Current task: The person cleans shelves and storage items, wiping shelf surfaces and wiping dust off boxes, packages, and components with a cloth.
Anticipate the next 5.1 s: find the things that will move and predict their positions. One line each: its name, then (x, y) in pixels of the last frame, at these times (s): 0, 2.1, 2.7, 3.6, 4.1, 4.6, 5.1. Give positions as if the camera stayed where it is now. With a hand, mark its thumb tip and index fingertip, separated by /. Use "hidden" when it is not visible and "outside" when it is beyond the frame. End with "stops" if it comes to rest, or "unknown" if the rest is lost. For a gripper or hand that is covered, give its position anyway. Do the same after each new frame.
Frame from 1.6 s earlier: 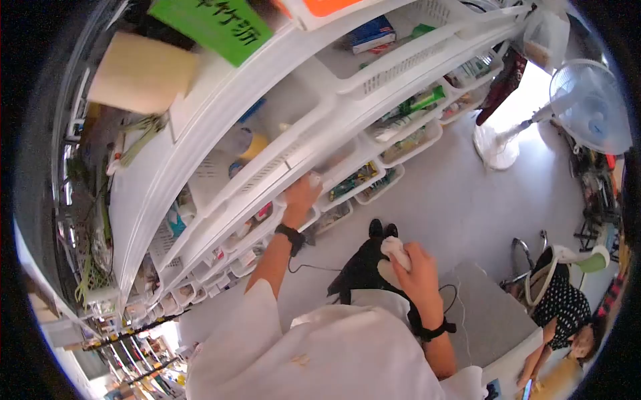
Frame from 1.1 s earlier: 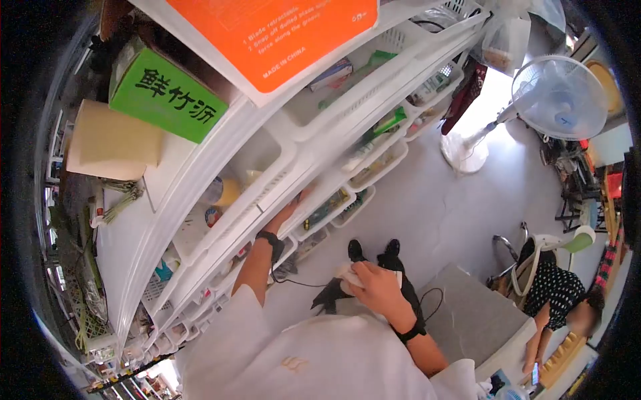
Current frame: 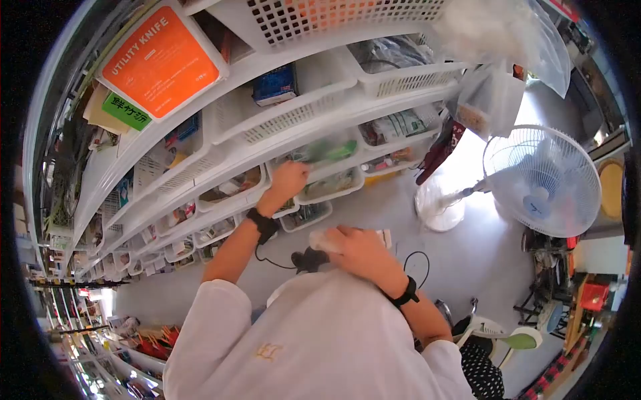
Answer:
beige cleaning cloth: (324, 241) (337, 213) (326, 235) (335, 226) (339, 232) (326, 246) (371, 241)
green and white packet: (329, 153) (324, 218) (323, 218) (331, 229) (322, 227) (315, 219) (334, 155)
left hand: (304, 173)/(303, 175) (306, 188)/(328, 194) (316, 187)/(333, 199) (310, 193)/(338, 200) (300, 203)/(327, 204) (319, 194)/(314, 194) (327, 150)/(328, 152)
right hand: (333, 254)/(331, 236) (334, 229)/(335, 211) (330, 244)/(330, 228) (337, 233)/(341, 218) (329, 244)/(331, 234) (326, 251)/(329, 240) (369, 246)/(376, 239)

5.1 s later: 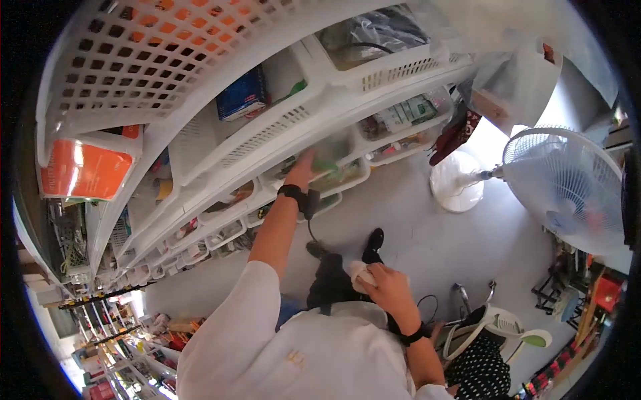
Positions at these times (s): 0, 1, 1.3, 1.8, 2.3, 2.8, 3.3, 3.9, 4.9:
beige cleaning cloth: (362, 275) (299, 285) (271, 291) (208, 292) (213, 286) (169, 292) (122, 295) (175, 300) (170, 316)
cream paper roll: (66, 199) (66, 199) (66, 199) (77, 183) (67, 274) (127, 283) (123, 290) (63, 253) (80, 207)
left hand: (317, 155)/(320, 155) (170, 219)/(151, 208) (174, 221)/(151, 211) (62, 200)/(44, 191) (76, 290)/(55, 288) (113, 286)/(111, 265) (116, 295)/(111, 283) (68, 262)/(53, 263) (102, 284)/(87, 283)
right hand: (359, 282)/(368, 272) (297, 284)/(301, 270) (263, 286)/(268, 274) (208, 297)/(209, 285) (212, 280)/(212, 266) (130, 294)/(122, 283) (132, 305)/(121, 294) (175, 302)/(174, 292) (170, 318)/(167, 309)

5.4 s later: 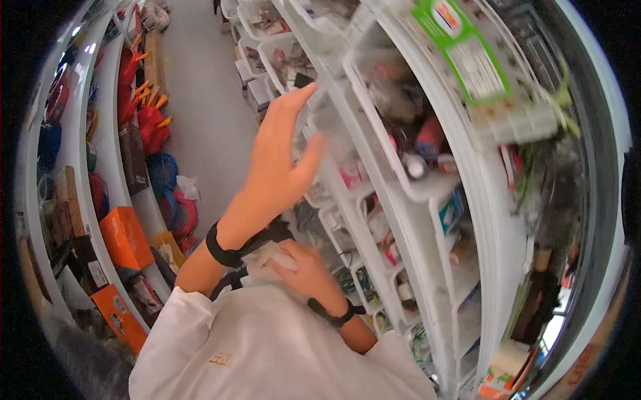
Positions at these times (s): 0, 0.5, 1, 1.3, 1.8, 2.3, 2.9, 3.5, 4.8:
beige cleaning cloth: (267, 260) (236, 37) outside outside outside outside outside stops
left hand: (314, 136)/(313, 88) outside outside outside outside outside outside outside outside
right hand: (270, 261)/(278, 245) (233, 40)/(244, 34) outside outside outside outside outside stops

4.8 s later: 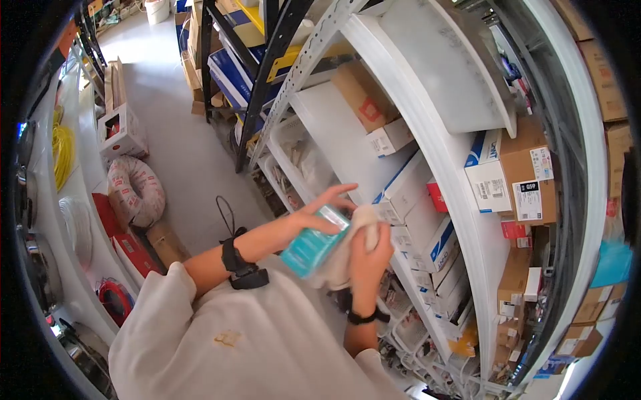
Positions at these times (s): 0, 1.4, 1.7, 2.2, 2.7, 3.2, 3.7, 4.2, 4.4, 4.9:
beige cleaning cloth: (353, 243) (357, 304) (367, 296) (360, 277) (356, 257) (359, 261) (357, 267) (355, 259) (379, 237) (343, 219)
teal box: (316, 241) (428, 214) (411, 202) (425, 217) stops
small dark metal component: hidden hidden hidden hidden hidden hidden (480, 95) (551, 104) (398, 198) (328, 217)
left hand: (337, 225)/(353, 192) (436, 220)/(445, 185) (408, 220)/(411, 180) (409, 225)/(404, 207) (523, 110)/(509, 93) (493, 88)/(480, 83) (476, 96)/(473, 87) (560, 128)/(548, 110) (401, 191)/(400, 183) (326, 216)/(327, 206)
right hand: (345, 237)/(361, 227) (376, 291)/(367, 289) (381, 281)/(376, 278) (369, 263)/(366, 259) (367, 256)/(368, 252) (365, 264)/(370, 259) (362, 269)/(369, 264) (367, 259)/(369, 252) (397, 228)/(398, 221) (346, 202)/(350, 196)

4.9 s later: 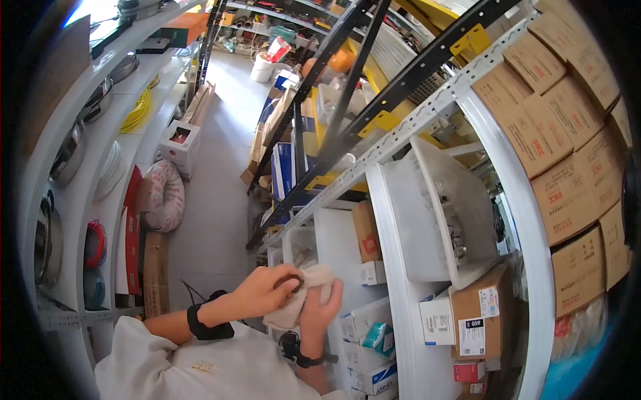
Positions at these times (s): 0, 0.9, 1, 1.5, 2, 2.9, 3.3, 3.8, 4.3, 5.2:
beige cleaning cloth: (303, 293) (293, 285) (297, 283) (298, 299) (308, 295) (290, 280) (269, 278) (302, 284) (311, 323) (266, 304)
small dark metal component: (293, 283) (292, 282) (292, 282) (291, 281) (293, 280) (265, 275) (316, 274) (398, 266) (477, 250) hidden
left hand: (293, 281)/(297, 277) (279, 275)/(283, 270) (278, 274)/(283, 267) (286, 272)/(291, 273) (295, 284)/(296, 277) (263, 273)/(270, 270) (254, 268)/(259, 257) (297, 277)/(301, 263) (465, 255)/(488, 238) (170, 245)/(171, 231)
right hand: (310, 282)/(316, 281) (293, 283)/(300, 274) (292, 282)/(299, 273) (313, 287)/(323, 275) (314, 290)/(319, 280) (307, 276)/(313, 268) (262, 281)/(273, 275) (297, 289)/(306, 285) (320, 320)/(325, 320) (272, 298)/(277, 297)

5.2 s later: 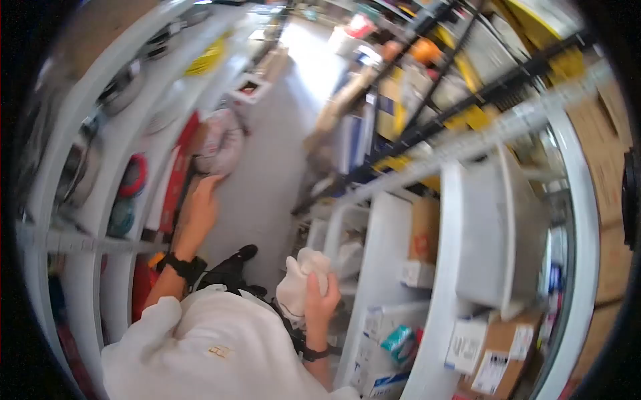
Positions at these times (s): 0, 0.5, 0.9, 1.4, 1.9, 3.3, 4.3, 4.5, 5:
beige cleaning cloth: (302, 279) (236, 224) (243, 169) (286, 91) (274, 33) outside outside outside outside
flat black and orange box: outside outside outside outside outside (235, 1) outside outside outside
left hand: (214, 192)/(219, 178) (168, 165)/(164, 143) (168, 96)/(166, 85) (157, 42)/(157, 47) (139, 60)/(137, 62) outside/(226, 6) outside outside outside
right hand: (311, 275)/(316, 274) (246, 218)/(255, 214) (251, 160)/(260, 160) (292, 83)/(298, 84) (276, 29)/(278, 31) outside outside outside outside

